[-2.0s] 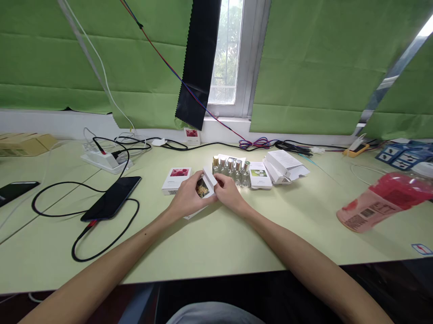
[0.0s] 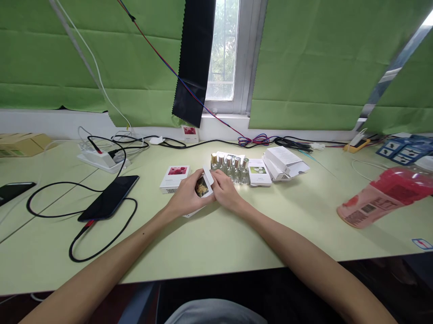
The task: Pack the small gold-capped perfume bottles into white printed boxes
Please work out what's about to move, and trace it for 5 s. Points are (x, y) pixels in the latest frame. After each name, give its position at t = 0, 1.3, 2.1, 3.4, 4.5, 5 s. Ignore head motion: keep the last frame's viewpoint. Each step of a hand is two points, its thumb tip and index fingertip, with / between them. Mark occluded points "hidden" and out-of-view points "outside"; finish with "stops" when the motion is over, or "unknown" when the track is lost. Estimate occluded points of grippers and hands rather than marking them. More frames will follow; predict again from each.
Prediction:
left hand: (214, 194)/(212, 176) (214, 197)/(213, 183) stops

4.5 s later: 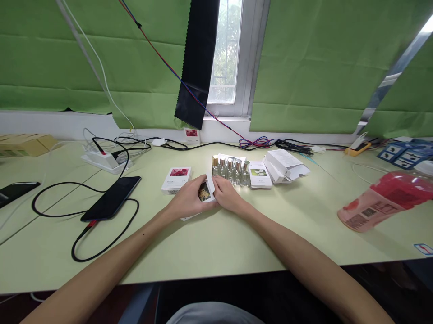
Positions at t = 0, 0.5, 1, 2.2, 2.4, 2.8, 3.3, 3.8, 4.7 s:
left hand: (214, 202)/(212, 187) (215, 202)/(213, 187) (215, 202)/(212, 188) (218, 203)/(212, 188) (218, 203)/(211, 189) (218, 203)/(212, 189) (218, 203)/(212, 189) (218, 203)/(213, 188) (216, 198)/(201, 172)
right hand: (211, 179)/(212, 191) (211, 180)/(212, 191) (211, 180)/(213, 191) (210, 181)/(213, 191) (210, 181)/(213, 191) (211, 181)/(212, 191) (211, 180)/(212, 191) (211, 181)/(212, 191) (205, 186)/(202, 184)

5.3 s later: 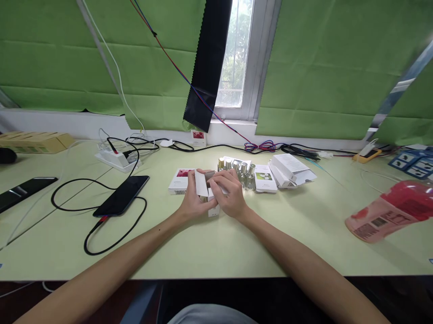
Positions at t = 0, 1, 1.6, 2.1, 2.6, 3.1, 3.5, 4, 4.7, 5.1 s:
left hand: (219, 197)/(206, 175) (217, 197)/(207, 178) (219, 196)/(209, 175) (219, 197)/(203, 177) (221, 197)/(207, 177) (221, 198)/(205, 174) (221, 197)/(205, 173) (220, 196)/(206, 174) (221, 196)/(209, 176) (222, 197)/(206, 165)
right hand: (212, 181)/(209, 188) (215, 183)/(211, 176) (216, 184)/(213, 174) (215, 185)/(212, 179) (217, 187)/(214, 194) (213, 189)/(212, 198) (208, 191)/(203, 191) (209, 189)/(205, 191) (211, 188)/(208, 188) (214, 186)/(213, 179)

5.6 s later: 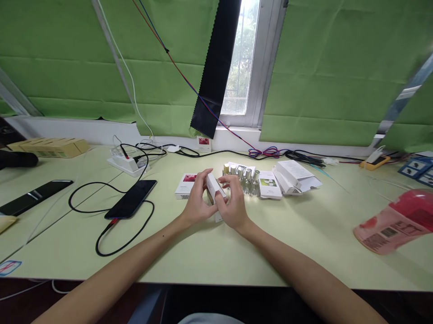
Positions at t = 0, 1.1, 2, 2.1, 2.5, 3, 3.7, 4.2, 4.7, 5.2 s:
left hand: (226, 201)/(215, 171) (220, 198)/(220, 178) (222, 197)/(221, 180) (222, 198)/(221, 180) (223, 198)/(221, 182) (222, 197)/(221, 183) stops

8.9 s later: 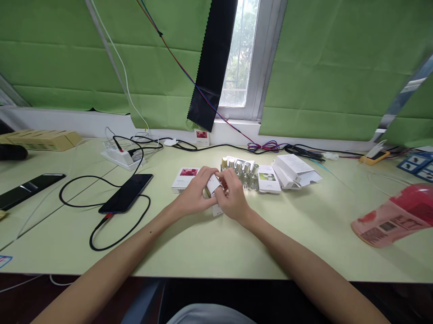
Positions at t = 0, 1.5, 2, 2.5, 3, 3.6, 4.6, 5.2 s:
right hand: (220, 187)/(216, 182) (218, 188)/(217, 178) (217, 186)/(216, 172) (220, 184)/(216, 174) (217, 179)/(216, 177) (216, 181)/(216, 178) (216, 183)/(217, 178) (216, 184)/(217, 178)

